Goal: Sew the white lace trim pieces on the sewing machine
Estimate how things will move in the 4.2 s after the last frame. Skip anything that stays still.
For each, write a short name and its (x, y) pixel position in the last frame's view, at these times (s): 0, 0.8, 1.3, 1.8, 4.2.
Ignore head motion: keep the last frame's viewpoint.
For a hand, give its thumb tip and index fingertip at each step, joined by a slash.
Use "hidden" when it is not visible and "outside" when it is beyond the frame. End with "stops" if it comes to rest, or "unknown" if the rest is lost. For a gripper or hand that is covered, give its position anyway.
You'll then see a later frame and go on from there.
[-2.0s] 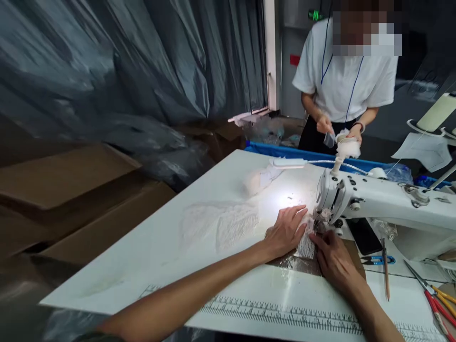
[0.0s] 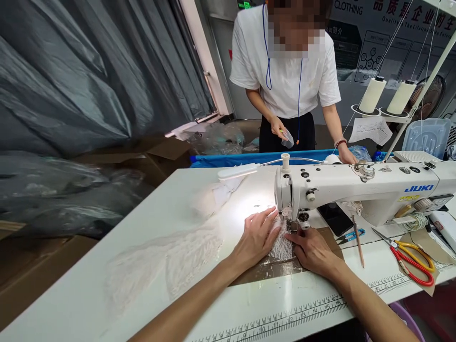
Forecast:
white lace trim piece: (281, 244) (281, 243) (280, 244) (279, 245) (273, 238)
left hand: (277, 225)/(280, 216) (277, 226)/(281, 217) (279, 228)/(283, 225) (278, 229)/(285, 220) (279, 198)/(280, 195)

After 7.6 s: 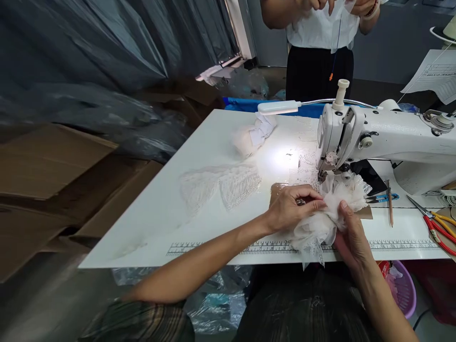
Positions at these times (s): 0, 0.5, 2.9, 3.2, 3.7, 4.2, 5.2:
ruffled tulle and lace bow: (331, 215) (327, 218) (319, 235) (322, 223) (351, 235) (355, 227) (355, 222)
sheer tulle strip: hidden hidden (290, 197) (275, 176) (231, 157) (277, 181) (415, 238)
left hand: (330, 203)/(324, 204) (328, 203)/(319, 210) (292, 202)/(293, 176) (277, 169)/(267, 161) (236, 133)/(223, 131) (300, 199)/(294, 183) unknown

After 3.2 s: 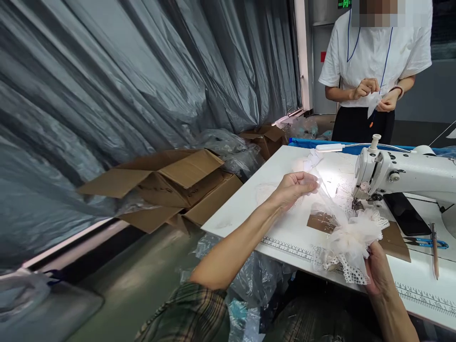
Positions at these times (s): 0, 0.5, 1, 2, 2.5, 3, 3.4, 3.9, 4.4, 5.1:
ruffled tulle and lace bow: (353, 242) (382, 264) (384, 251) (385, 247) (385, 247) (385, 247) (386, 234) (381, 240) (387, 254) (378, 246)
sheer tulle strip: (321, 192) (296, 176) (323, 194) (440, 265) outside (454, 318) (427, 309) (419, 281) (409, 260) (391, 244)
left hand: (324, 187)/(316, 182) (303, 162)/(295, 161) (337, 208)/(334, 198) unknown
right hand: (354, 237)/(353, 223) (382, 252)/(376, 234) (380, 237)/(400, 208) outside outside outside/(446, 261) (445, 276)/(418, 264) (426, 262)/(414, 256) (405, 237)/(403, 238) (404, 236)/(405, 233)

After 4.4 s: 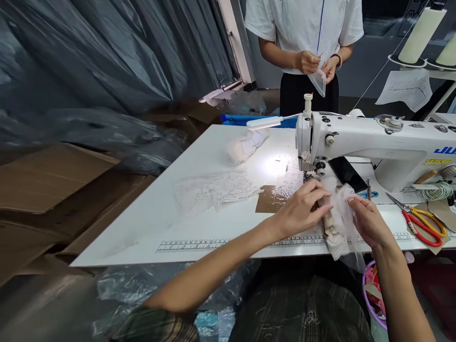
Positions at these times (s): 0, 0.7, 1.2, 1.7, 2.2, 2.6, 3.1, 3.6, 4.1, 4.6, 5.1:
ruffled tulle and lace bow: (333, 217) (327, 212) (327, 204) (328, 207) (333, 208) (339, 194) (374, 174) (382, 180) stops
sheer tulle strip: (348, 217) (333, 208) (330, 215) (330, 214) hidden hidden hidden hidden hidden hidden hidden
left hand: (331, 207)/(332, 198) (337, 209)/(333, 215) (339, 199)/(321, 205) (334, 200)/(333, 202) (327, 186)/(322, 189) (326, 179)/(321, 179) (289, 193)/(296, 189) (287, 192)/(291, 184) (293, 199)/(295, 193) (287, 180)/(289, 176) (291, 188)/(294, 187)
right hand: (343, 198)/(343, 199) (342, 197)/(344, 194) (330, 203)/(331, 205) (339, 202)/(338, 202) (335, 211)/(334, 201) (346, 210)/(343, 191) (366, 178)/(369, 166) (324, 186)/(317, 190) (324, 186)/(318, 192) (324, 189)/(317, 193) (320, 183)/(314, 184)

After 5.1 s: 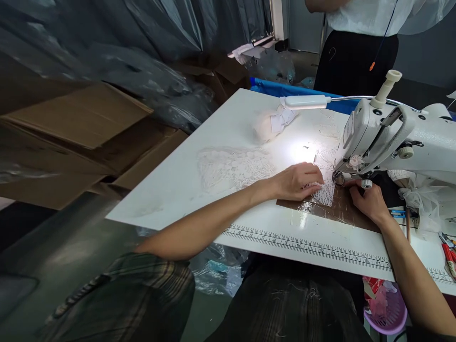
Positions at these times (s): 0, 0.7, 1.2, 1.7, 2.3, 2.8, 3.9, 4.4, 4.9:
white lace trim piece: (324, 180) (324, 176) (324, 172) (324, 175) (324, 175) (324, 169) (322, 163) (323, 161) (323, 158)
left hand: (321, 188)/(322, 186) (325, 191)/(324, 194) (325, 192)/(327, 195) (324, 197)/(320, 200) (324, 199)/(319, 202) (323, 206)/(317, 203) (320, 203)/(326, 192) (320, 201)/(328, 188) (323, 200)/(329, 181)
right hand: (351, 187)/(343, 186) (331, 202)/(330, 193) (334, 205)/(324, 199) (339, 202)/(327, 191) (341, 198)/(330, 186) (339, 200)/(327, 191) (339, 198)/(329, 187) (339, 198)/(329, 187) (349, 183)/(342, 190)

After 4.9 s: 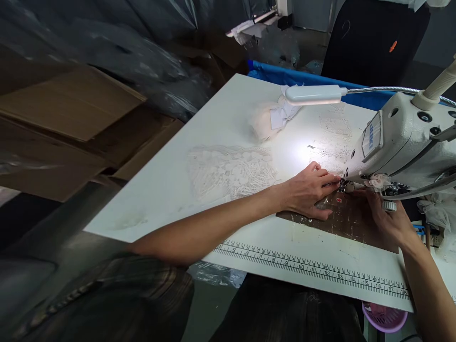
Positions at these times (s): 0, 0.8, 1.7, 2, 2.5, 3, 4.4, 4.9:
white lace trim piece: (332, 161) (333, 160) (318, 173) (319, 171) (313, 176) (315, 176) (320, 167) (324, 163)
left hand: (331, 211)/(338, 188) (321, 182)/(319, 179) (327, 165)/(338, 164) (312, 168)/(331, 161) (312, 170)/(331, 161) (315, 172)/(329, 161) (314, 156)/(319, 157) (320, 153)/(321, 155)
right hand: (363, 194)/(353, 198) (367, 193)/(360, 191) (365, 194)/(359, 200) (364, 194)/(359, 200) (330, 201)/(329, 185) (319, 178)/(322, 179) (322, 181)/(319, 175) (323, 188)/(327, 169)

